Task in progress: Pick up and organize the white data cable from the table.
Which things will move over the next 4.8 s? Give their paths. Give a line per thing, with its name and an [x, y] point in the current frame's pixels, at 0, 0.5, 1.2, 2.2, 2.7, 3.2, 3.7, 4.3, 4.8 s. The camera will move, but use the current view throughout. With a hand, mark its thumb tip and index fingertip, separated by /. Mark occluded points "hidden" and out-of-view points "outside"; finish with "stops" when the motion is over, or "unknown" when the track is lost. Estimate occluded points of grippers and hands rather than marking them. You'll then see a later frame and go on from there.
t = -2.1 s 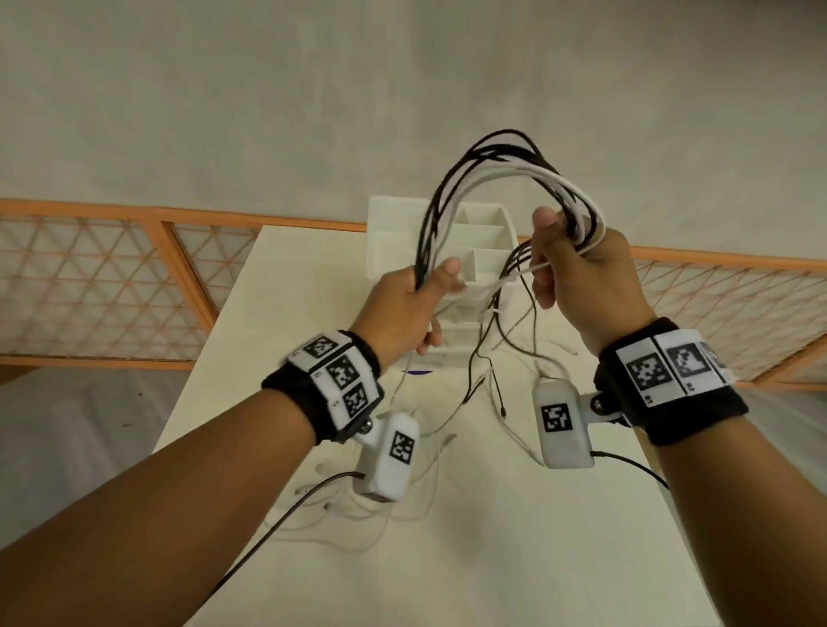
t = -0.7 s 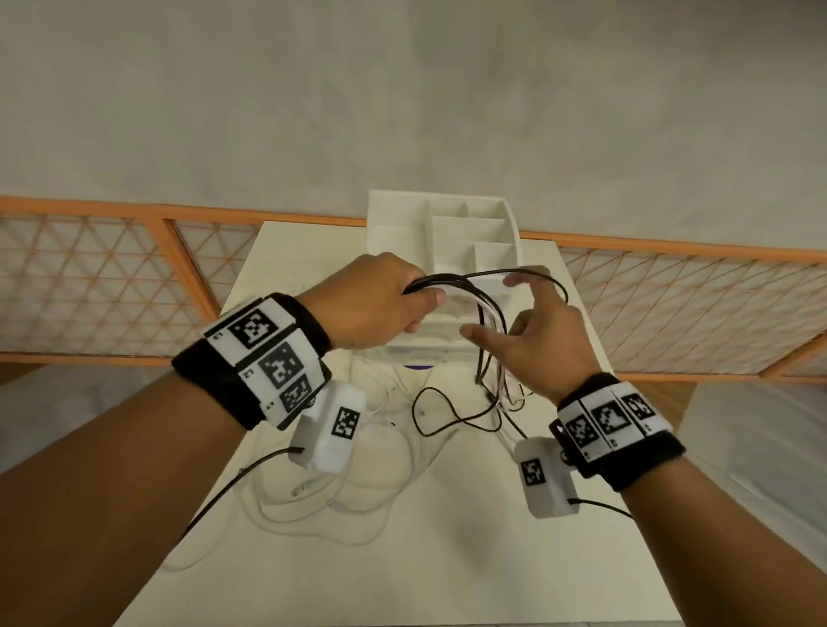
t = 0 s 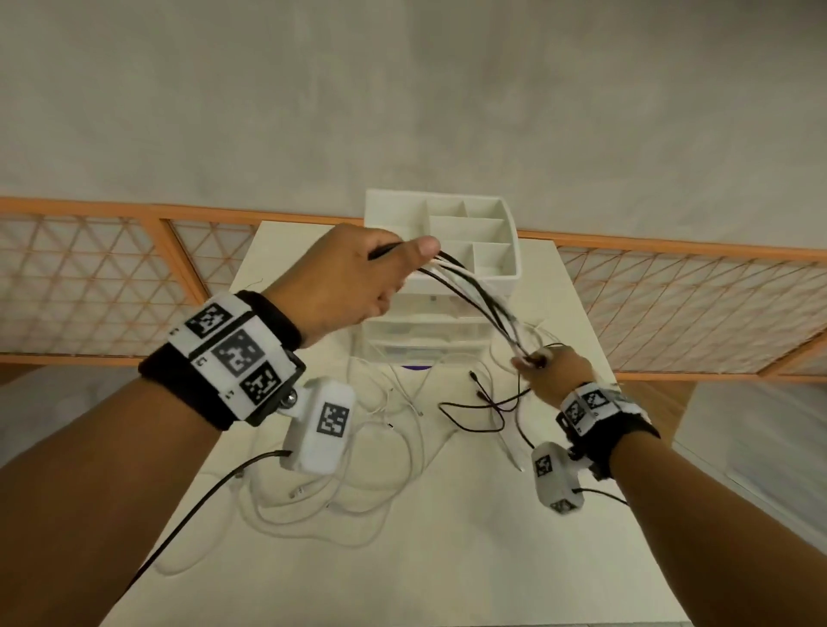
bundle of black and white cables: [481, 295] [471, 341] [450, 372] [423, 363] [441, 372] [430, 360] [430, 381] [420, 370] [418, 358]
white data cable: hidden hidden hidden [422, 359] [440, 353] [463, 336] [522, 273] [509, 306] [513, 302]
left hand: [438, 244]/[405, 284] [384, 375]/[373, 407] [378, 412]/[376, 438] [367, 340]/[363, 362] [409, 337]/[406, 372] [354, 289]/[359, 308] [322, 313]/[332, 335] [292, 301]/[301, 317] [302, 289]/[310, 313]
right hand: [514, 360]/[532, 383] [561, 348]/[570, 300] [432, 410]/[442, 355] [459, 382]/[450, 369] [430, 355]/[445, 363] [499, 350]/[494, 373] [559, 222]/[594, 206] [627, 277]/[602, 284] [545, 233]/[547, 217]

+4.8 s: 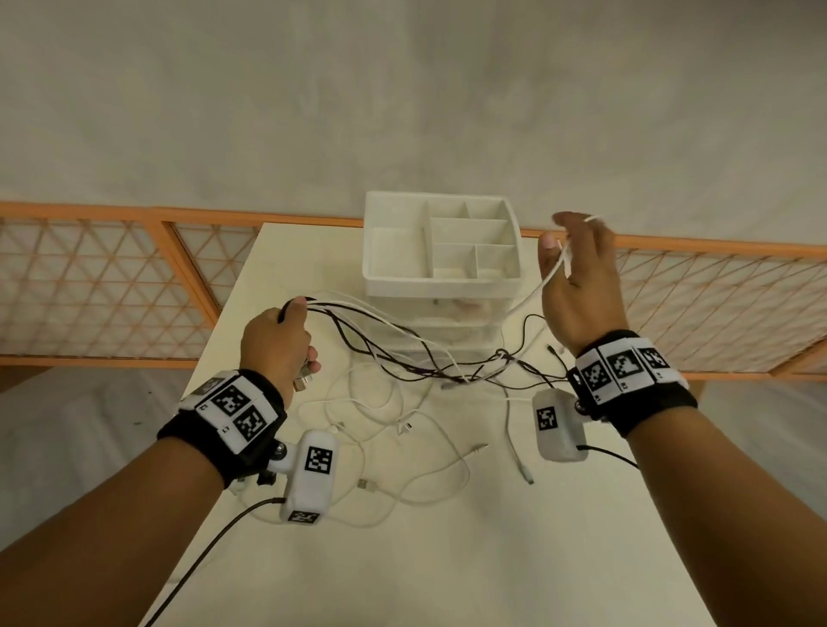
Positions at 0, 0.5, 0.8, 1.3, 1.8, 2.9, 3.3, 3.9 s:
bundle of black and white cables: [420, 365] [418, 355] [423, 365] [443, 378] [445, 392] [439, 375] [424, 405] [440, 412]
white data cable: [517, 308] [496, 336] [508, 319] [527, 317] [559, 245] hidden hidden hidden
left hand: [300, 295]/[309, 319] [294, 273]/[308, 290] [286, 278]/[297, 294] [336, 296]/[346, 319] [343, 331]/[353, 350] [366, 417]/[373, 425] [374, 407]/[369, 425] [334, 422]/[327, 444]
right hand: [549, 236]/[552, 219] [503, 299]/[506, 308] [590, 291]/[597, 297] [535, 257]/[541, 234] [526, 261]/[556, 220] [523, 344]/[517, 327] [442, 422]/[453, 431] [432, 508]/[425, 489]

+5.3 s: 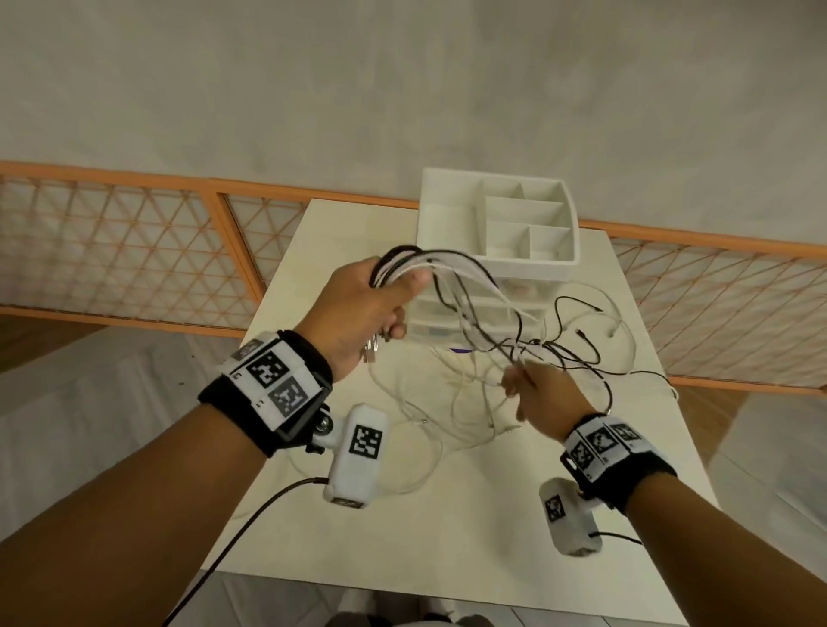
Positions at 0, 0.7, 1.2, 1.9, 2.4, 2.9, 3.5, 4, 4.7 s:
bundle of black and white cables: [478, 317] [482, 318] [498, 350] [487, 368] [490, 375] [483, 363] [491, 357] [471, 343] [456, 390]
white data cable: [498, 375] [499, 359] [518, 266] [557, 301] [544, 272] [547, 283] [623, 257] hidden hidden
white data cable: hidden hidden hidden hidden hidden [408, 485] [408, 485] [408, 485] [394, 471]
left hand: [422, 271]/[421, 278] [428, 257]/[436, 279] [459, 337]/[466, 353] [403, 320]/[404, 338] [431, 337]/[432, 356] [408, 303]/[389, 319] [402, 278]/[406, 311] [448, 309]/[438, 353] [317, 413]/[306, 415]
right hand: [512, 370]/[506, 396] [529, 320]/[515, 333] [568, 186]/[536, 184] [612, 230]/[544, 267] [676, 186]/[615, 225] [659, 255]/[646, 268] [624, 294]/[637, 258] [449, 365]/[458, 373] [410, 473]/[405, 477]

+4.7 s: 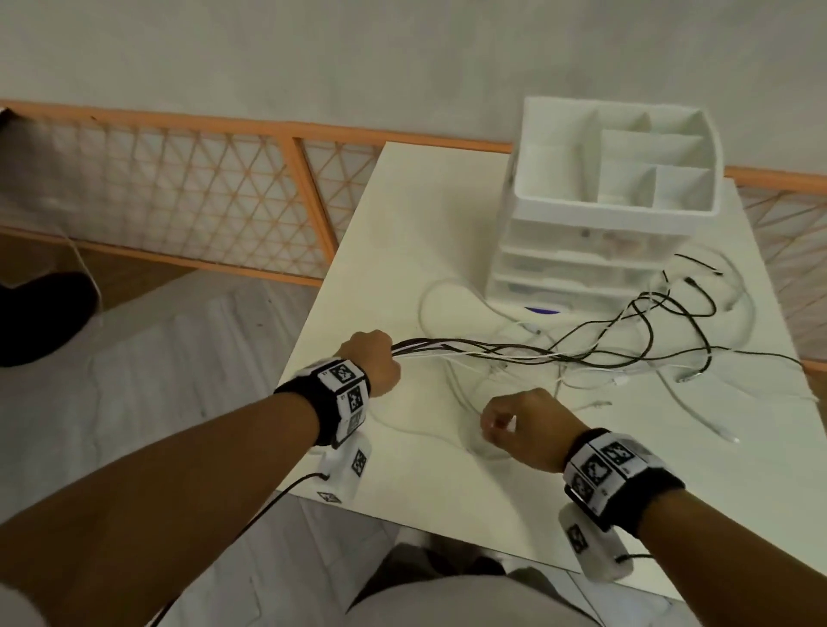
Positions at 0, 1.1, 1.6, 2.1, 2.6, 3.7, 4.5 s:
bundle of black and white cables: [543, 353] [594, 319] [600, 318] [600, 308] [590, 313] [599, 324] [597, 342]
white data cable: [485, 433] [527, 326] [601, 358] [667, 328] [732, 309] hidden hidden
white data cable: hidden [513, 472] [513, 472] [513, 472] [513, 472] [513, 472] [520, 452]
left hand: [395, 364]/[384, 366] [529, 303]/[530, 307] [550, 289]/[546, 298] [575, 248]/[558, 276] [494, 221]/[493, 239] [568, 287]/[558, 332] [498, 348]/[478, 365]
right hand: [490, 433]/[484, 437] [513, 356]/[504, 354] [586, 359]/[581, 372] [603, 341]/[631, 366] [783, 283]/[784, 326] [613, 357]/[610, 360] [525, 466]/[536, 463]

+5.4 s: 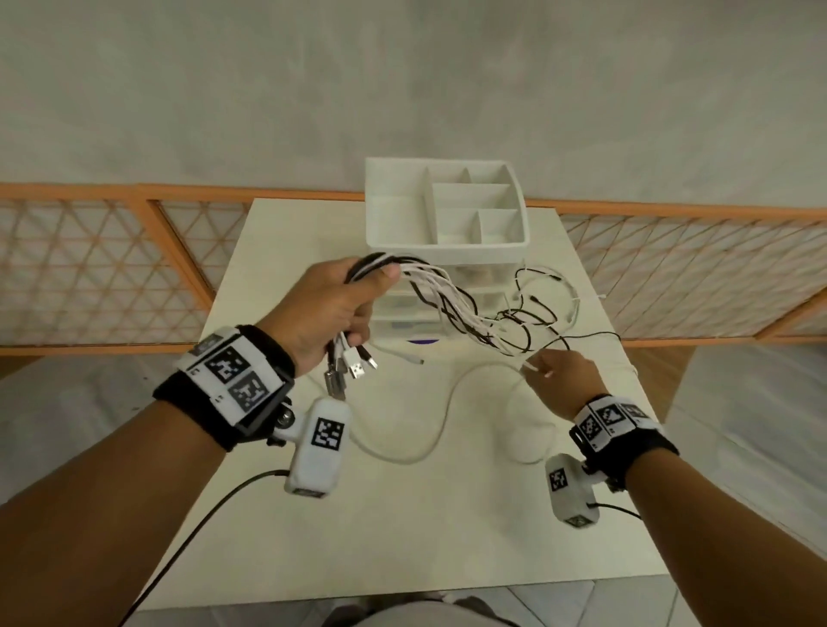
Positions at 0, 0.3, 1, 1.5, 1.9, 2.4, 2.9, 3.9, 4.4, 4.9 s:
bundle of black and white cables: [465, 310] [449, 352] [449, 348] [437, 371] [464, 354] [425, 365] [446, 337] [451, 325] [462, 350] [487, 329]
white data cable: [517, 362] [555, 323] [534, 303] hidden hidden hidden hidden hidden hidden hidden
thick white data cable: [411, 459] [411, 459] [411, 459] [411, 459] [411, 459] [427, 356] [492, 346] [461, 334] [475, 338] hidden
left hand: [396, 266]/[386, 286] [379, 287]/[368, 316] [371, 290]/[362, 318] [390, 339]/[367, 384] [353, 392]/[349, 410] [378, 373]/[379, 389] [357, 319]/[362, 331] [433, 313]/[437, 338] [442, 322]/[428, 362] [426, 339]/[422, 366]
right hand: [526, 370]/[527, 378] [559, 257]/[553, 277] [555, 305]/[589, 250] [455, 396]/[467, 405] [422, 431]/[423, 404] [441, 355]/[437, 357] [557, 363]/[567, 371] [452, 338]/[466, 342] [467, 348]/[472, 303] [553, 309]/[546, 300]

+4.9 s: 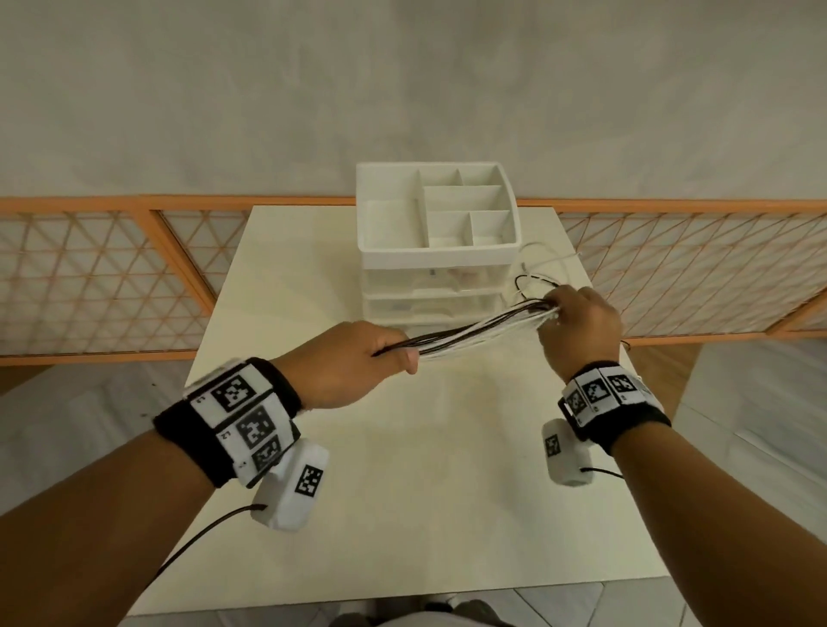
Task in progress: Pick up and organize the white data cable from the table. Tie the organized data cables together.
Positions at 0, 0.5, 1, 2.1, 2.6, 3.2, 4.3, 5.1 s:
bundle of black and white cables: [478, 331] [460, 372] [459, 358] [429, 367] [426, 378] [429, 373] [421, 376] [422, 366]
left hand: [415, 343]/[411, 370] [459, 377]/[463, 386] [436, 336]/[435, 347] [415, 315]/[424, 354] [428, 328]/[436, 359] [421, 342]/[430, 358] [414, 329]/[443, 343] [414, 344]/[417, 324]
right hand: [546, 309]/[539, 300] [437, 384]/[426, 353] [446, 363]/[432, 340] [439, 352]/[437, 349] [404, 374]/[416, 315] [406, 395]/[428, 378] [404, 401]/[418, 377] [396, 388]/[396, 342]

